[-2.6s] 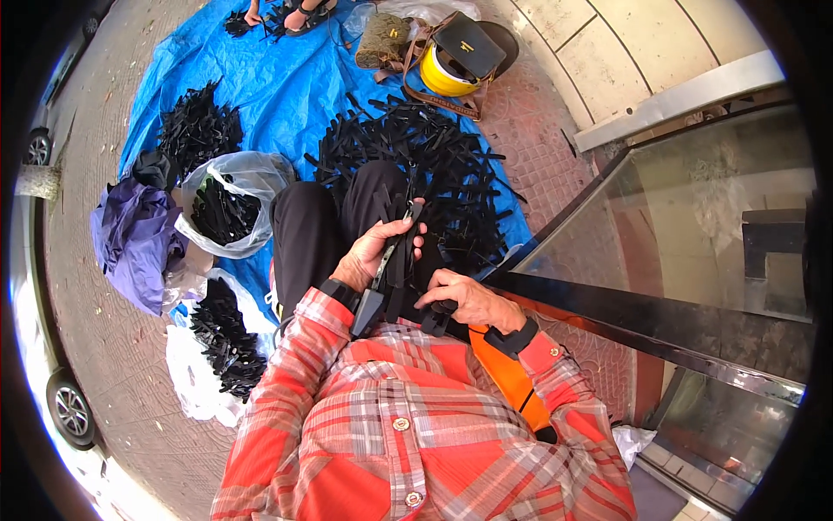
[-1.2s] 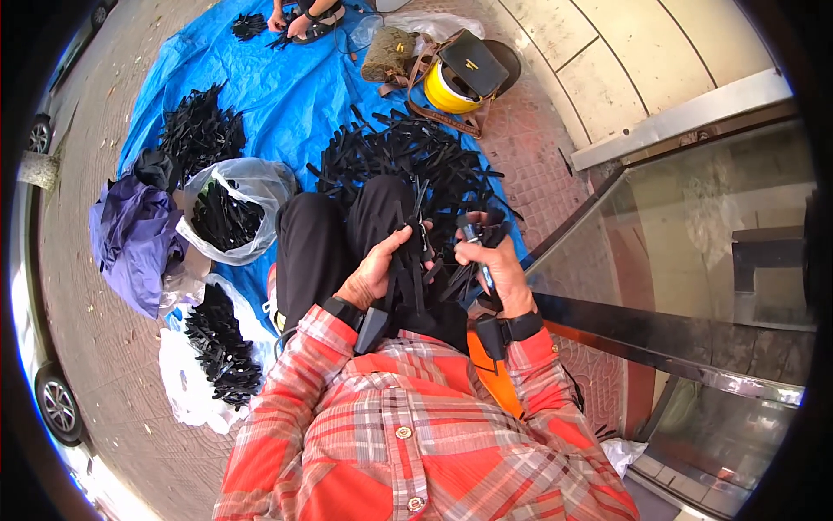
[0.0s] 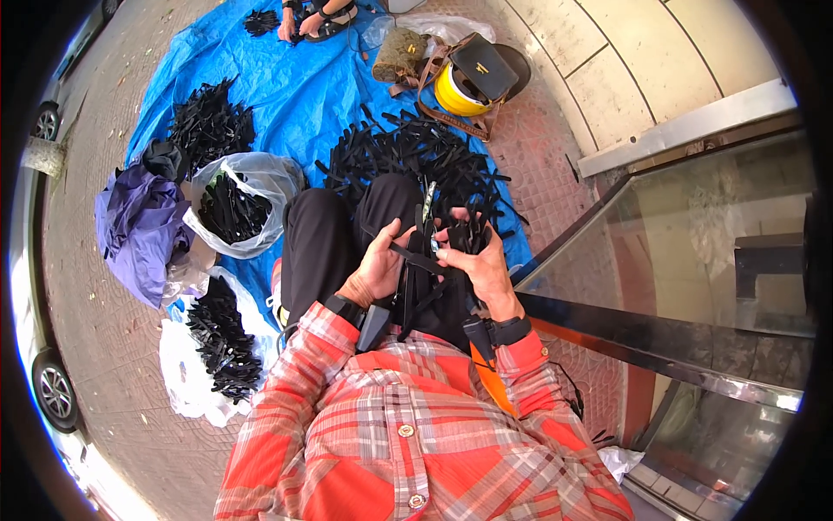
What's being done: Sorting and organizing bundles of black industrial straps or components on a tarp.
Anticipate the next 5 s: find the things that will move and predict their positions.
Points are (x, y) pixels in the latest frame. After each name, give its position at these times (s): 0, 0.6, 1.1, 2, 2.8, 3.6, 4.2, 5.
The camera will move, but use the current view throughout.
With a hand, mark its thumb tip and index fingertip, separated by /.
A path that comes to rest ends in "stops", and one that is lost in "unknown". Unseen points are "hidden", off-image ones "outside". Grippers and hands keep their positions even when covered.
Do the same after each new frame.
bundle of black straps: (416, 260) (413, 258) (412, 256) (384, 246) (364, 240) (238, 353) (226, 342) (393, 268)
bundle of black straps: (469, 237) (508, 247) (409, 327) (414, 312) (397, 256) (230, 211) (260, 197) hidden
left hand: (401, 220)/(437, 227) (422, 244)/(433, 225) (426, 249)/(435, 224) (388, 223)/(387, 196) (356, 201)/(355, 181) (227, 340)/(219, 313) (219, 338)/(217, 319) (404, 271)/(418, 248)
right hand: (441, 253)/(453, 215) (477, 267)/(483, 224) (408, 317)/(387, 297) (413, 316)/(402, 276) (404, 279)/(388, 271) (207, 206)/(209, 210) (248, 183)/(262, 160) (431, 256)/(414, 233)

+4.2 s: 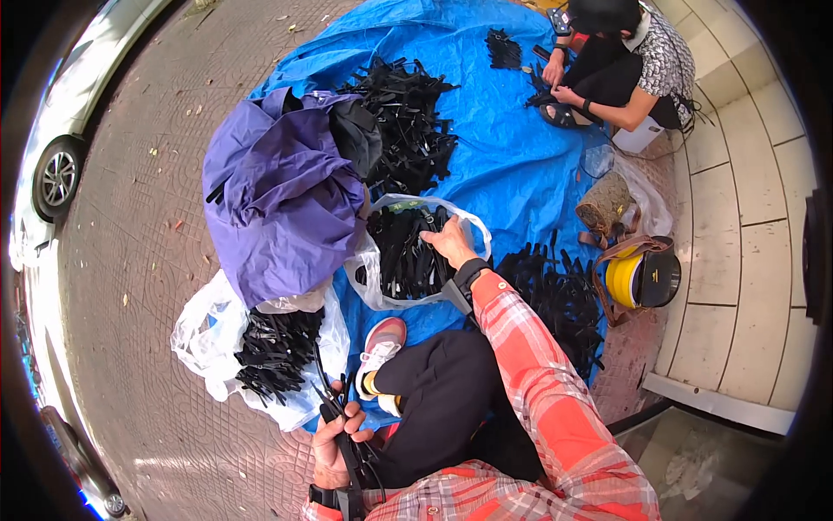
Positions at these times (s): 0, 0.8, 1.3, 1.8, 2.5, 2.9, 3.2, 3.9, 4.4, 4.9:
bundle of black straps: (341, 423) (540, 454) (529, 467) (509, 459) (515, 459) (502, 469) (503, 469) (501, 466) stops
left hand: (339, 420)/(335, 386) (546, 462)/(560, 444) (537, 474)/(549, 455) (530, 456)/(536, 445) (526, 465)/(538, 450) (518, 470)/(529, 459) (531, 445)/(538, 452) (525, 438)/(535, 451) (526, 427)/(539, 443) (516, 413)/(534, 446)
right hand: (423, 233)/(448, 216) (565, 457)/(576, 446) (586, 473)/(591, 469) (532, 485)/(545, 477) (559, 476)/(571, 467) (543, 467)/(547, 457) (529, 483)/(536, 476) (516, 498)/(515, 493) (568, 473)/(575, 461) (534, 481)/(536, 467)

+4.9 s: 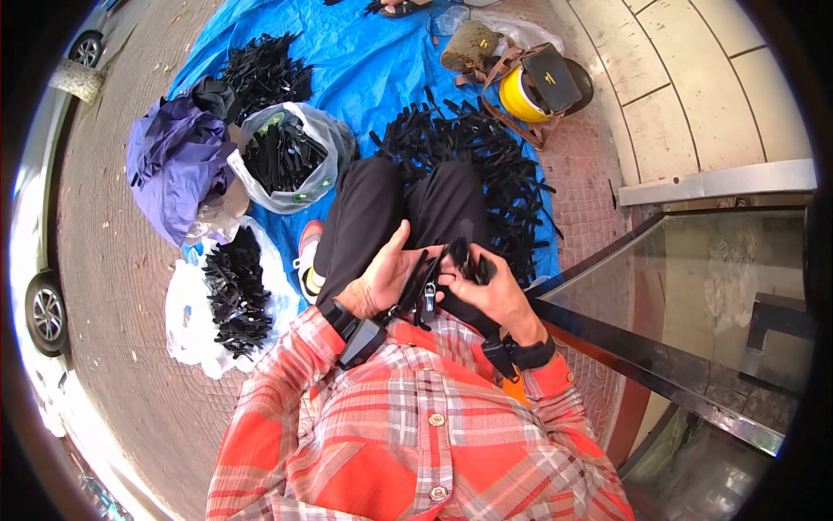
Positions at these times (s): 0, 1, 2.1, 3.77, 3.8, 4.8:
bundle of black straps: (422, 287) (428, 281) (518, 256) (284, 137) (291, 141) hidden
left hand: (402, 219)/(455, 256) (422, 230)/(459, 246) (434, 254)/(460, 242) (300, 237)/(346, 224) (302, 243)/(347, 230) (242, 259)/(276, 235)
right hand: (449, 281)/(444, 264) (453, 298)/(444, 282) (492, 268)/(496, 240) (270, 131)/(271, 135) (269, 135)/(271, 138) (523, 212)/(522, 212)

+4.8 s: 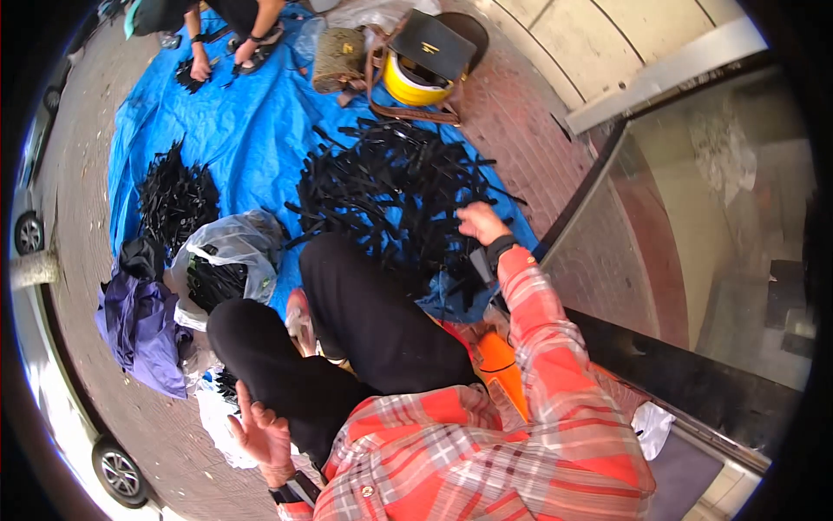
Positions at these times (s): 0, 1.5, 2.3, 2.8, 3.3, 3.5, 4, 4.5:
bundle of black straps with buckles: hidden (477, 227) (393, 248) (389, 281) (366, 297) (363, 296) (375, 279) (370, 291)
small bundle of black straps: hidden hidden hidden hidden hidden hidden (395, 268) (410, 281)
left hand: (225, 417)/(238, 382) (228, 373)/(244, 360) (386, 241)/(406, 235) (378, 258)/(400, 262) (372, 279)/(383, 294) (373, 281)/(377, 298) (404, 299)/(393, 270) (382, 303)/(396, 278)
right hand: (459, 211)/(459, 209) (468, 234)/(473, 226) (374, 261)/(376, 243) (404, 297)/(400, 264) (367, 355)/(364, 336) (365, 352)/(362, 341) (373, 298)/(395, 281) (418, 274)/(408, 271)

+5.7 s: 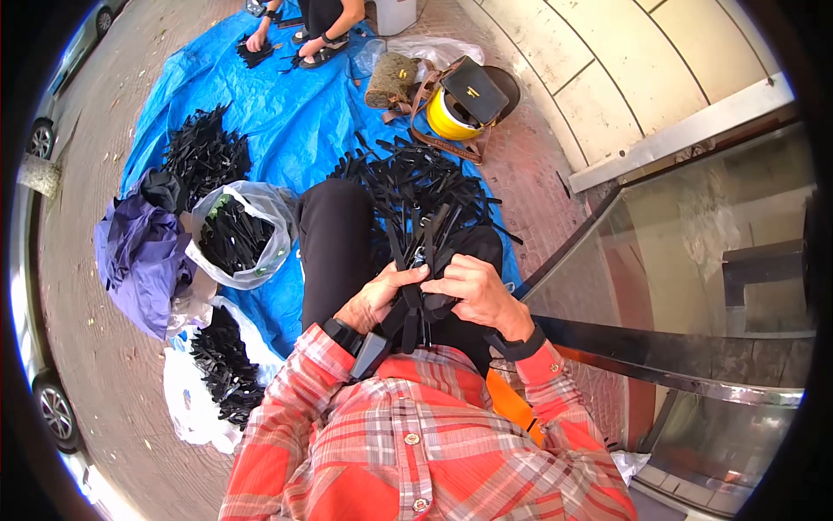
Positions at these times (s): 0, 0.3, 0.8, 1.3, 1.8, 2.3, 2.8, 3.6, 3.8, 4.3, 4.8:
bundle of black straps with buckles: (416, 274) (418, 285) (420, 290) (421, 282) (425, 281) (425, 292) (430, 286) (419, 285) (416, 286) (418, 292) (428, 300)
small bundle of black straps: (445, 293) (450, 286) (453, 279) (439, 311) (475, 270) (461, 269) (554, 221) (513, 257) (435, 316) (418, 317) (511, 260)
left hand: (424, 270)/(432, 263) (418, 251)/(439, 265) (400, 240)/(446, 273) (411, 243)/(444, 265) (426, 266)/(437, 270) (436, 280)/(444, 273) (441, 280)/(447, 277) (423, 270)/(437, 281) (426, 264)/(440, 275) (415, 244)/(444, 276) (440, 286)/(449, 284)
right hand: (449, 302)/(425, 285) (449, 297)/(444, 272) (432, 283)/(427, 270) (430, 321)/(425, 292) (447, 289)/(454, 265) (468, 263)/(448, 252) (528, 216)/(540, 219) (479, 271)/(494, 245) (427, 323)/(426, 293) (424, 321)/(406, 301) (477, 278)/(485, 250)

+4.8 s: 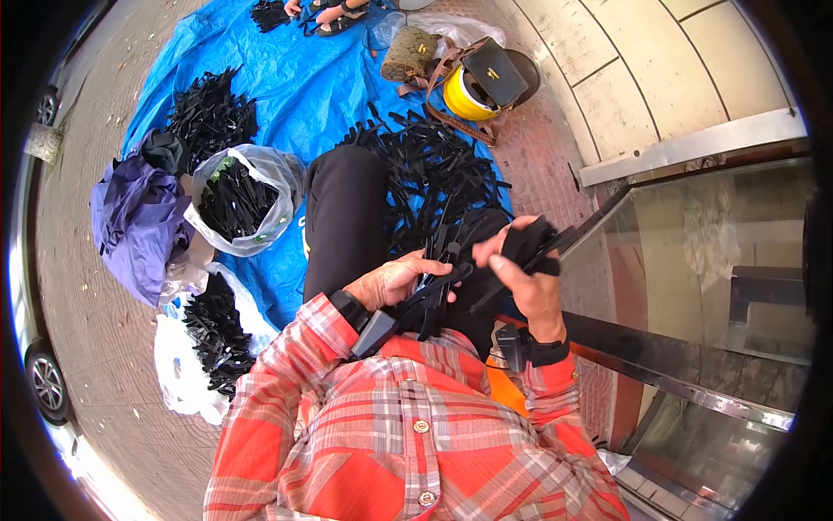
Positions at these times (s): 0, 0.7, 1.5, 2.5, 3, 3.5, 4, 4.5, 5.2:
bundle of black straps with buckles: (436, 280) (430, 278) (433, 278) (431, 266) (414, 260) (386, 265) (397, 266) (368, 257) (395, 264)
small bundle of black straps: (531, 247) (441, 320) (469, 257) (487, 246) (485, 182) (227, 188) (232, 206) hidden hidden
left hand: (451, 266)/(459, 265) (445, 263)/(452, 267) (445, 300)/(460, 266) (440, 282)/(457, 262) (427, 268)/(436, 265) (395, 271)/(389, 259) (402, 271)/(394, 257) (371, 241)/(383, 233) (393, 219)/(406, 213)
right hand: (494, 262)/(506, 234) (443, 322)/(435, 298) (455, 263)/(469, 251) (477, 238)/(478, 233) (482, 168)/(470, 162) (209, 192)/(211, 190) (211, 192)/(222, 187) (404, 202)/(398, 191) (420, 312)/(419, 277)

